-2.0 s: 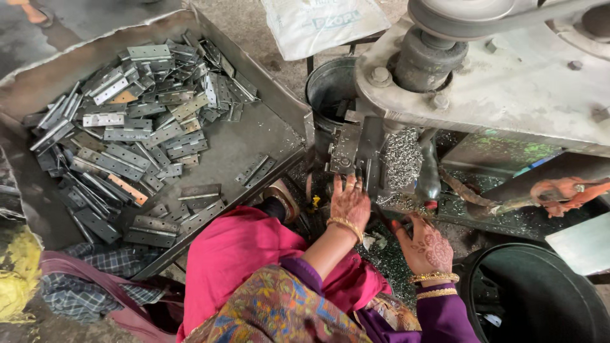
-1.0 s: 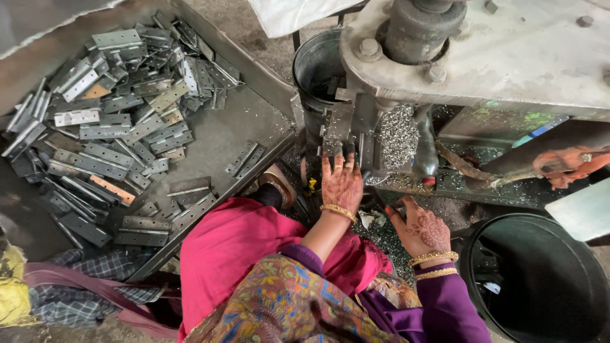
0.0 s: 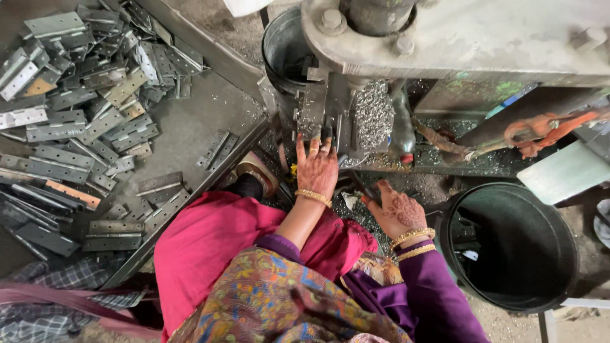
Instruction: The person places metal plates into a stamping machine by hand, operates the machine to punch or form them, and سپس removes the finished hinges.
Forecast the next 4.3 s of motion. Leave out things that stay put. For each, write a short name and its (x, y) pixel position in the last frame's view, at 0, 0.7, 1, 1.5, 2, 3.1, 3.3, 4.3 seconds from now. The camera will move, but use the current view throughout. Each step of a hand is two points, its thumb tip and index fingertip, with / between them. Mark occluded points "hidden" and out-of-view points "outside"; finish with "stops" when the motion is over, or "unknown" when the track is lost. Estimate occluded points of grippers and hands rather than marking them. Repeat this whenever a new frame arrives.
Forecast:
bent metal machine lever: (358, 183) (363, 185) (364, 187) (359, 185) (359, 185) (356, 191) (353, 201) (353, 187)
dark steel hinge: (334, 131) (337, 128) (339, 132) (337, 119) (340, 111) (332, 91) (329, 92) (335, 99)
left hand: (335, 159)/(332, 150) (346, 155)/(337, 147) (346, 162)/(337, 154) (338, 147)/(332, 139) (337, 138)/(334, 135) (330, 123)/(329, 119) (335, 119)/(334, 107) (212, 151)/(207, 142)
right hand: (365, 201)/(381, 184) (367, 205)/(382, 187) (366, 205)/(382, 187) (366, 205)/(380, 190) (367, 212)/(372, 216) (363, 221)/(374, 222) (359, 221)/(369, 218) (373, 185)/(381, 184)

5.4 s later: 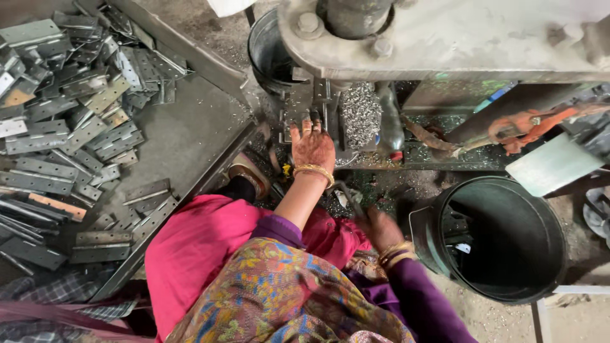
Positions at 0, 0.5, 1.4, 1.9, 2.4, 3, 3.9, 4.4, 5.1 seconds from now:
bent metal machine lever: (349, 198) (349, 196) (347, 197) (346, 187) (354, 182) (350, 187) (348, 193) stops
grey steel hinge: (323, 118) (323, 112) (322, 99) (321, 95) (328, 97) (322, 113) (321, 94) (322, 91) (329, 94)
left hand: (325, 139)/(321, 134) (320, 134)/(319, 126) (319, 122)/(319, 114) (324, 128)/(321, 118) (342, 122)/(338, 120) (323, 134)/(318, 130) (320, 124)/(318, 117) (322, 115)/(320, 105) (304, 127)/(302, 113)
right hand: (356, 218)/(369, 208) (355, 215)/(364, 211) (355, 219)/(365, 218) (362, 205)/(374, 193) (366, 172)/(375, 166) (357, 203)/(368, 200) (355, 216)/(364, 214) (352, 213)/(363, 213) (361, 226)/(368, 211)

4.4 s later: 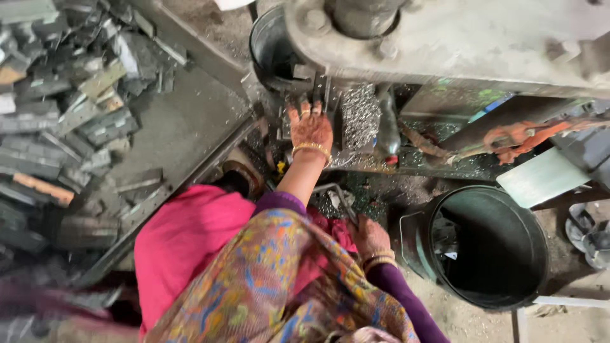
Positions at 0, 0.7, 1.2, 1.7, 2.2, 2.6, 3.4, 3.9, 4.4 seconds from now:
bent metal machine lever: (343, 201) (344, 201) (343, 173) (350, 167) (348, 172) (343, 175) (336, 176) (359, 176) (357, 182)
long perforated steel hinge: (145, 210) (145, 210) (148, 169) (178, 137) stops
dull steel hinge: (88, 233) (88, 233) (88, 233) (95, 204) (191, 150) stops
grey steel hinge: hidden hidden hidden hidden (92, 200) (161, 154) stops
blue-grey steel hinge: hidden hidden hidden hidden hidden (83, 212) (115, 182) stops
dark grey steel hinge: hidden hidden hidden hidden hidden hidden (97, 208) (138, 197) (176, 162)
left hand: (322, 119)/(320, 110) (304, 130)/(302, 116) (148, 186)/(140, 177) (142, 186)/(134, 190) (144, 191)/(121, 199) (121, 189)/(104, 199) (117, 193)/(97, 201) (111, 196)/(96, 194) (174, 169)/(166, 162)
right hand: (346, 219)/(357, 219) (355, 233)/(362, 218) (374, 166)/(385, 170) (375, 163)/(390, 170) (371, 169)/(387, 171) (367, 172)/(383, 173) (359, 180)/(376, 167) (370, 177)/(388, 167) (370, 184)/(387, 178)

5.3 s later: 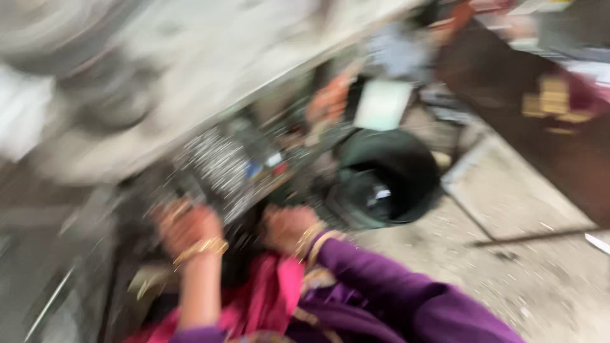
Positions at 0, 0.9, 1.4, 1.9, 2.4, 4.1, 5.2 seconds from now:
bent metal machine lever: hidden hidden (257, 224) (258, 231) (262, 230) (234, 230) (260, 231)
dark grey steel hinge: (191, 195) (176, 204) (181, 190) (163, 179) (172, 176) (171, 189) (166, 179)
left hand: (198, 217)/(183, 210) (184, 215)/(183, 216) (197, 206)/(185, 200) (182, 199)/(180, 195) (183, 196)/(179, 189) (186, 202)/(182, 202) (186, 204)/(184, 198)
right hand: (268, 234)/(279, 227) (274, 245)/(280, 242) (278, 243)/(288, 235) (276, 246)/(286, 239) (276, 249)/(288, 247) (241, 228)/(252, 213) (279, 247)/(288, 241)

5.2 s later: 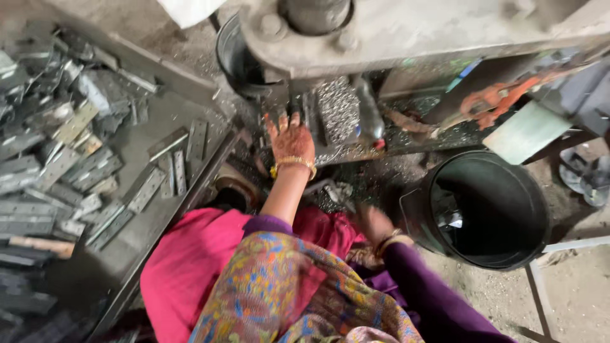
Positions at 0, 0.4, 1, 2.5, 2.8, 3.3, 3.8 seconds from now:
dull steel hinge: (176, 173) (176, 173) (176, 173) (302, 123) (303, 122) (305, 117) (300, 103)
left hand: (304, 136)/(302, 131) (303, 132)/(302, 123) (306, 133)/(301, 126) (308, 148)/(302, 140) (305, 143)/(303, 136) (306, 136)/(303, 127) (305, 132)/(303, 123)
right hand: (347, 219)/(357, 219) (349, 222)/(357, 220) (349, 225)/(357, 223) (351, 212)/(362, 204) (349, 217)/(361, 216) (348, 209)/(360, 210) (347, 215)/(356, 215)

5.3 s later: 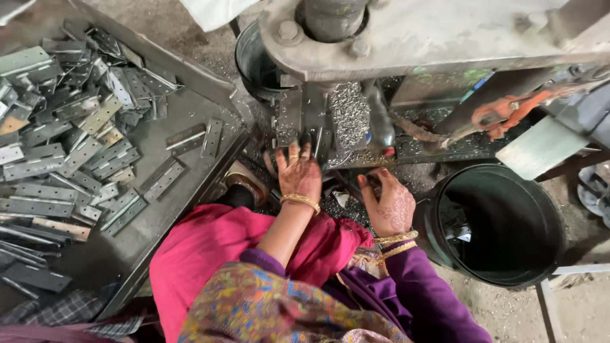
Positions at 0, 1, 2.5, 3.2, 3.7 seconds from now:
bent metal machine lever: (347, 185) (347, 192) (337, 196) (344, 187) (347, 206)
long perforated steel hinge: (212, 138) (212, 138) (199, 138) (303, 137) (316, 126)
dull steel hinge: (315, 143) (315, 111) (305, 101) (305, 101) hidden
left hand: (310, 167)/(309, 167) (313, 143)/(312, 142) (209, 144)/(209, 147) (302, 147)/(297, 128) (320, 143)/(317, 142)
right hand: (361, 178)/(369, 177) (352, 220)/(362, 222) (365, 198)/(372, 190) (360, 204)/(374, 192) (350, 220)/(361, 220)

